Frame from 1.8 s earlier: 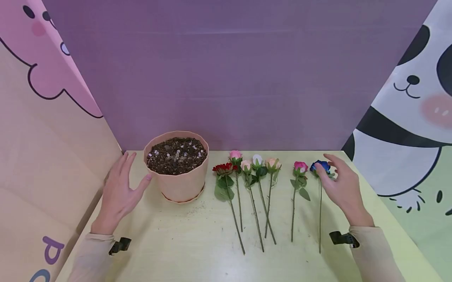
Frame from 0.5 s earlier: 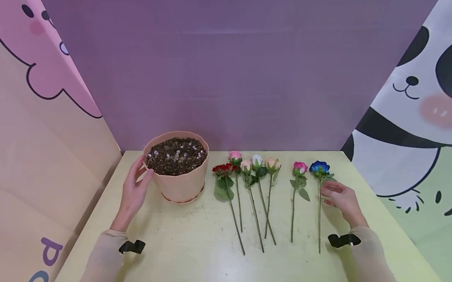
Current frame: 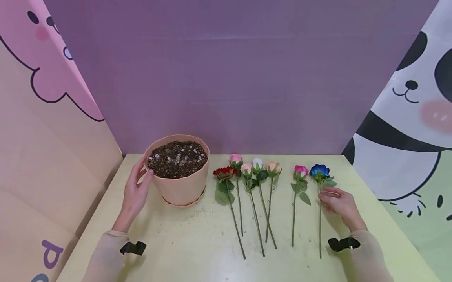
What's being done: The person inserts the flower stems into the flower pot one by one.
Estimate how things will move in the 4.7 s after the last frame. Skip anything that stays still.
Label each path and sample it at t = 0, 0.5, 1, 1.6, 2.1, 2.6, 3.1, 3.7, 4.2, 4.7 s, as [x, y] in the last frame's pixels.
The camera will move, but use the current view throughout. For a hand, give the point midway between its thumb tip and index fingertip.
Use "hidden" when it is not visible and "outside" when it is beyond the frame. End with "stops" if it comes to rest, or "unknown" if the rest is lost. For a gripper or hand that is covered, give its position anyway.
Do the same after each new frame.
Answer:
blue rose: [320, 200] [319, 200] [320, 198] [320, 189] [317, 180] [313, 171] [308, 161] [294, 152] [276, 145] [269, 139]
right hand: [325, 190] [324, 191] [324, 189] [324, 181] [322, 174] [319, 165] [313, 159] [299, 151] [282, 144] [276, 139]

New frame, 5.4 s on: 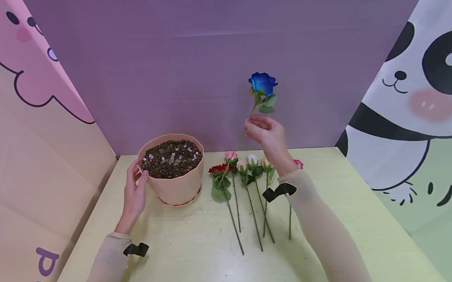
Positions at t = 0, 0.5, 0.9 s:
blue rose: [248, 121] [234, 109] [226, 98]
right hand: [255, 122] [243, 106] [233, 97]

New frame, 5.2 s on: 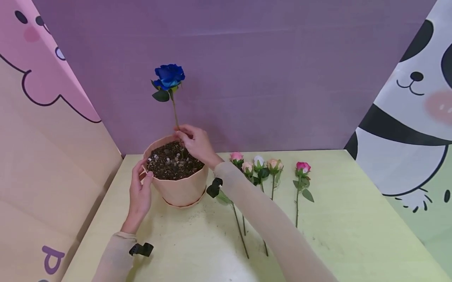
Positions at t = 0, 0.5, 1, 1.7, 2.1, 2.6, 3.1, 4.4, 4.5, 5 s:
right hand: [186, 132] [187, 134] [194, 134] [215, 136] [232, 140] [251, 148] [273, 157] [303, 185] [303, 186] [304, 190]

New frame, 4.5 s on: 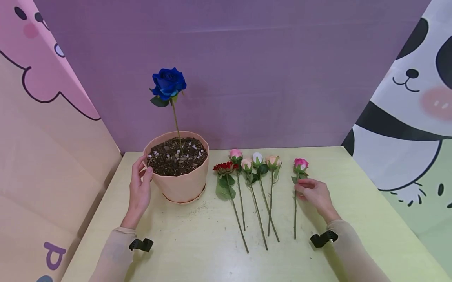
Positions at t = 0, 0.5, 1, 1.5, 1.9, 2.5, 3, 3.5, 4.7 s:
hot pink rose: [295, 191] [296, 191] [296, 191] [296, 185] [297, 180] [297, 165] [300, 149] [294, 135] [260, 102]
right hand: [301, 182] [302, 186] [302, 187] [300, 181] [302, 173] [305, 160] [308, 146] [298, 133] [263, 107]

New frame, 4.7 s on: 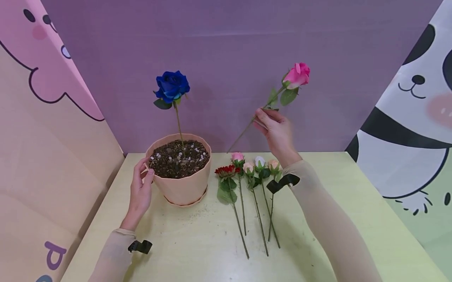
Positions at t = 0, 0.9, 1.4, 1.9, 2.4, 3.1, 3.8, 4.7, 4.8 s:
hot pink rose: [263, 110] [217, 108] [204, 112] [198, 113] [196, 115] [194, 116] [190, 117] stops
right hand: [266, 111] [223, 111] [209, 121] [205, 128] [202, 131] [200, 134] [203, 132] [218, 132] [221, 132]

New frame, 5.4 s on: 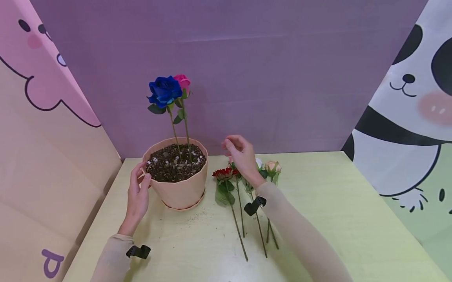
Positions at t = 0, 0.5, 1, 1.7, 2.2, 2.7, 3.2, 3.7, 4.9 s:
peach rose: [272, 177] [272, 177] [272, 177] [272, 177] [270, 193] [272, 193] [273, 191] [276, 181] [271, 158]
right hand: [233, 140] [250, 148] [265, 159] [279, 174] [279, 184] [278, 190] [279, 186] [283, 176] [280, 152]

